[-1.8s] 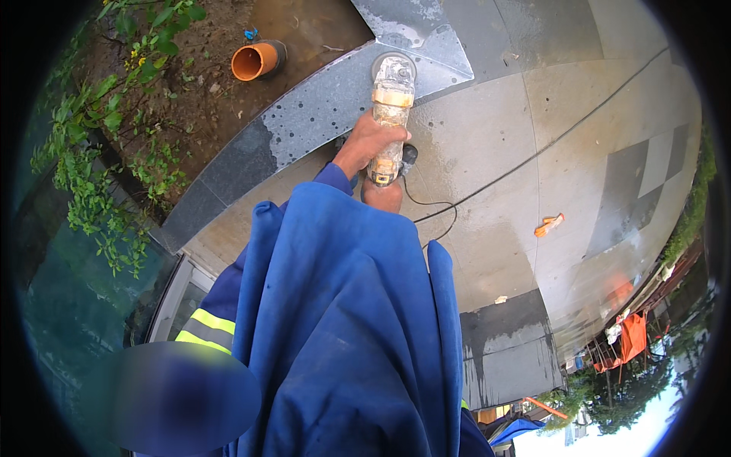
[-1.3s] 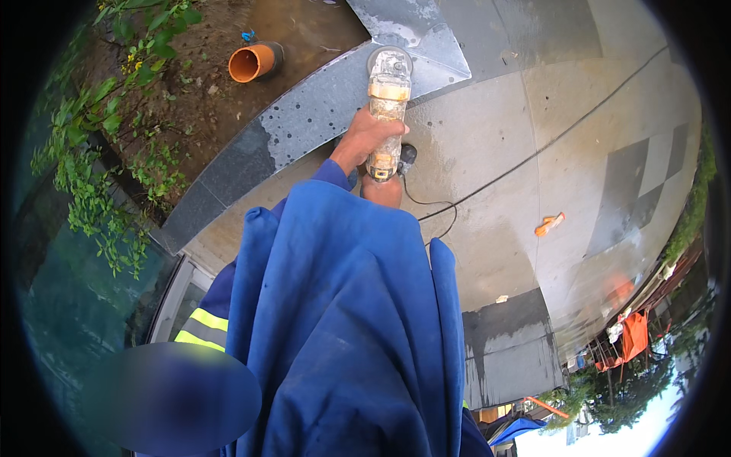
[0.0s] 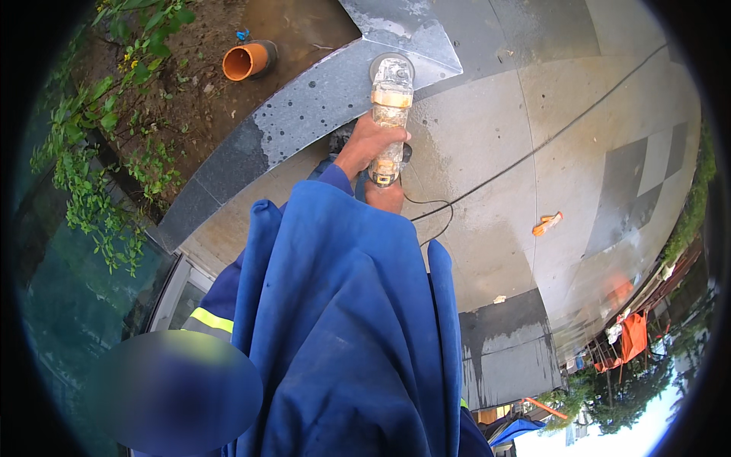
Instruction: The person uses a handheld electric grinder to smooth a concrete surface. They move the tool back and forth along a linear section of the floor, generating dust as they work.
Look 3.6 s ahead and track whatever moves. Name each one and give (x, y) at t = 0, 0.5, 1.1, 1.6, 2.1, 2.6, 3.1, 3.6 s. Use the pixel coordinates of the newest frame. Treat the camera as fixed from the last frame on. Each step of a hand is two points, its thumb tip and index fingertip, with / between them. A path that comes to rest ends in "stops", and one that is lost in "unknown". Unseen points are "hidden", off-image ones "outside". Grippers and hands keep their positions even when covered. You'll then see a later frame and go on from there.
dusty electric angle grinder: (389, 118) (389, 114) (394, 106) (396, 117) (395, 122) (398, 117) (403, 111) (416, 111)
left hand: (405, 132)/(399, 114) (410, 129)/(402, 111) (413, 124)/(406, 108) (414, 133)/(407, 114) (414, 137)/(407, 119) (418, 134)/(411, 115) (423, 132)/(416, 113) (434, 132)/(427, 111)
right hand: (369, 178)/(378, 173) (371, 177)/(381, 170) (373, 170)/(381, 166) (377, 180)/(385, 175) (375, 183)/(383, 177) (379, 177)/(387, 172) (381, 173)/(388, 170) (389, 175)/(395, 170)

